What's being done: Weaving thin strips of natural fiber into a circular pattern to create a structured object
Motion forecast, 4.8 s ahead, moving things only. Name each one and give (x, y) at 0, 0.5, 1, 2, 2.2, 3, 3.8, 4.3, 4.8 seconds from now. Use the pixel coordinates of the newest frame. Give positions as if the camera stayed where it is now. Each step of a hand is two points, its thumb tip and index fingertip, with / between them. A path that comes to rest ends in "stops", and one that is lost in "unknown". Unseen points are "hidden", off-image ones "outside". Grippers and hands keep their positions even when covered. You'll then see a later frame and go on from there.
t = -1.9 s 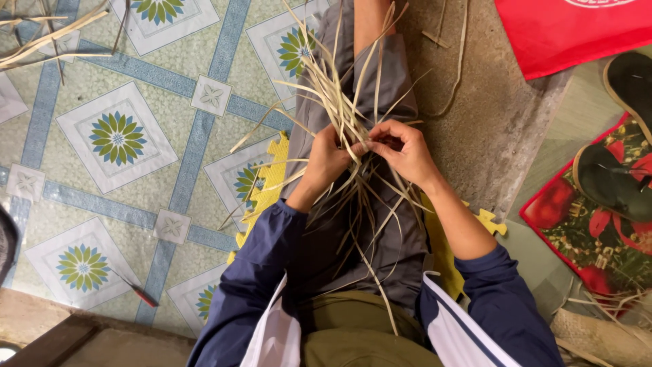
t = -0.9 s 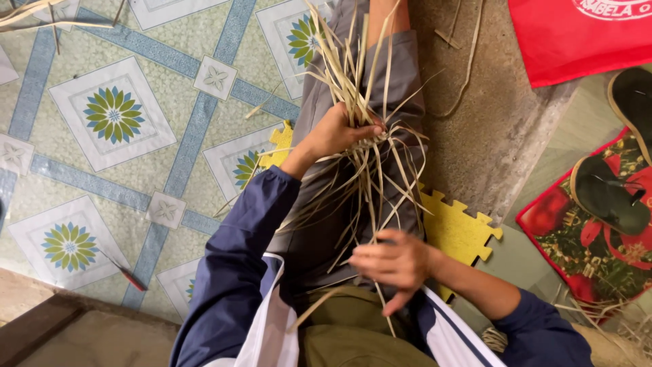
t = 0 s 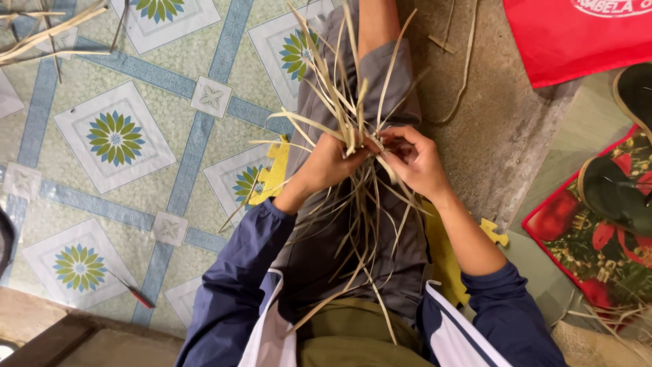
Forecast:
woven straw piece with loose fiber strips: (367, 149) (368, 147) (366, 141) (365, 151) (364, 149) (365, 151) (357, 159) (356, 158) (363, 157)
left hand: (375, 154)/(382, 147) (373, 149)/(357, 125) (375, 144)/(361, 111) (364, 153)/(343, 156) (369, 150)/(348, 153) (386, 121)/(375, 116) (340, 160)/(341, 156) (343, 165)/(343, 160) (350, 159)/(343, 152)
right hand: (379, 153)/(382, 133) (371, 153)/(375, 137) (374, 146)/(375, 136) (359, 164)/(369, 154) (353, 163)/(367, 153) (349, 163)/(353, 155) (341, 155)/(347, 153) (345, 156)/(349, 150) (396, 140)/(394, 137)

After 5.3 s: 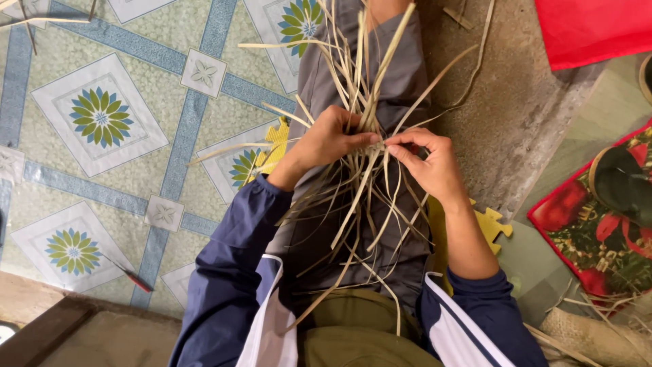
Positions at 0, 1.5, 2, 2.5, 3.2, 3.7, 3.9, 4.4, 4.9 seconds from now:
woven straw piece with loose fiber strips: (375, 145) (365, 151) (364, 156) (365, 152) (365, 146) (365, 141) (365, 145) (369, 148) (372, 146)
left hand: (381, 141)/(359, 149) (365, 168)/(361, 169) (358, 162)/(364, 169) (337, 182)/(336, 168) (363, 153)/(354, 153) (365, 137)/(356, 141) (363, 114)/(349, 114) (361, 125)/(364, 128) (361, 133)/(369, 141)
right hand: (387, 146)/(387, 140) (375, 171)/(384, 170) (366, 174)/(372, 167) (372, 167)/(369, 170) (366, 156)/(371, 126) (361, 151)/(367, 145) (360, 158)/(364, 150) (363, 151)/(372, 145) (364, 152)/(378, 131)

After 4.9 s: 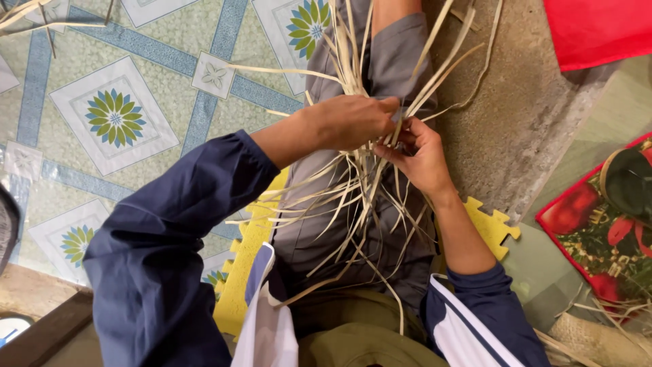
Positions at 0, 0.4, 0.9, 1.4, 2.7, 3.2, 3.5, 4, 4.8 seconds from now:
woven straw piece with loose fiber strips: (379, 145) (381, 150) (372, 150) (364, 151) (360, 139) (361, 137) (362, 140) (369, 141) (371, 142)
left hand: (368, 132)/(376, 140) (404, 127)/(402, 132) (341, 152)/(344, 155) (347, 158)/(336, 156) (351, 153)/(346, 142) (349, 152)/(350, 143) (350, 153)/(350, 145) (354, 156)/(357, 146) (366, 156)/(370, 150)
right hand: (371, 151)/(385, 130) (373, 149)/(387, 131) (365, 154)/(375, 135) (372, 161)/(367, 136) (367, 145)/(366, 134) (366, 142)/(366, 131) (369, 142)/(367, 130) (378, 142)/(373, 123) (363, 144)/(371, 138)

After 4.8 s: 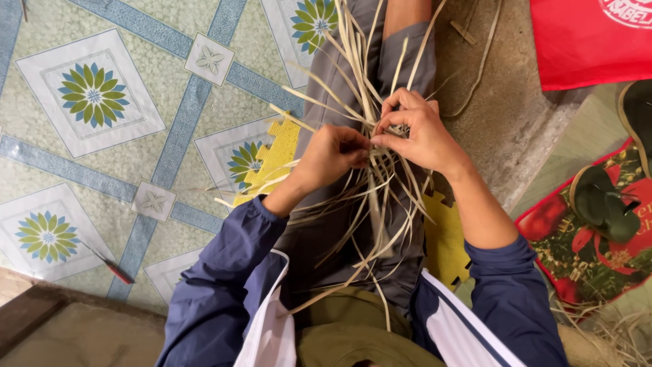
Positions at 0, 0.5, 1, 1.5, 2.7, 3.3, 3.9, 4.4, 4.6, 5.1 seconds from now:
left hand: (370, 156)/(374, 151) (362, 153)/(362, 153) (366, 160)/(361, 161) (369, 162)/(360, 162) (372, 168)/(370, 167) (369, 167)/(367, 164) (368, 159)/(368, 156) (367, 157)/(366, 148) (365, 160)/(365, 153) (363, 159)/(363, 156)
right hand: (370, 143)/(379, 139) (369, 146)/(375, 140) (369, 167)/(363, 171) (372, 163)/(370, 166) (370, 145)/(384, 144) (365, 156)/(370, 144) (369, 145)/(379, 139) (358, 147)/(365, 131) (358, 145)/(366, 104) (364, 152)/(365, 146)

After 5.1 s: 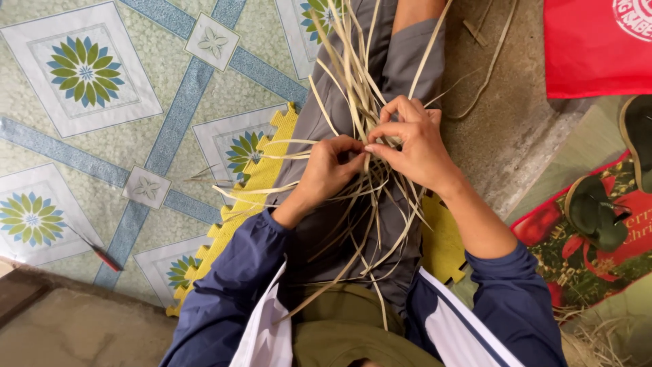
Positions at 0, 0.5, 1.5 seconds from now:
right hand: (370, 149)/(371, 143) (372, 166)/(370, 171) (376, 156)/(378, 160)

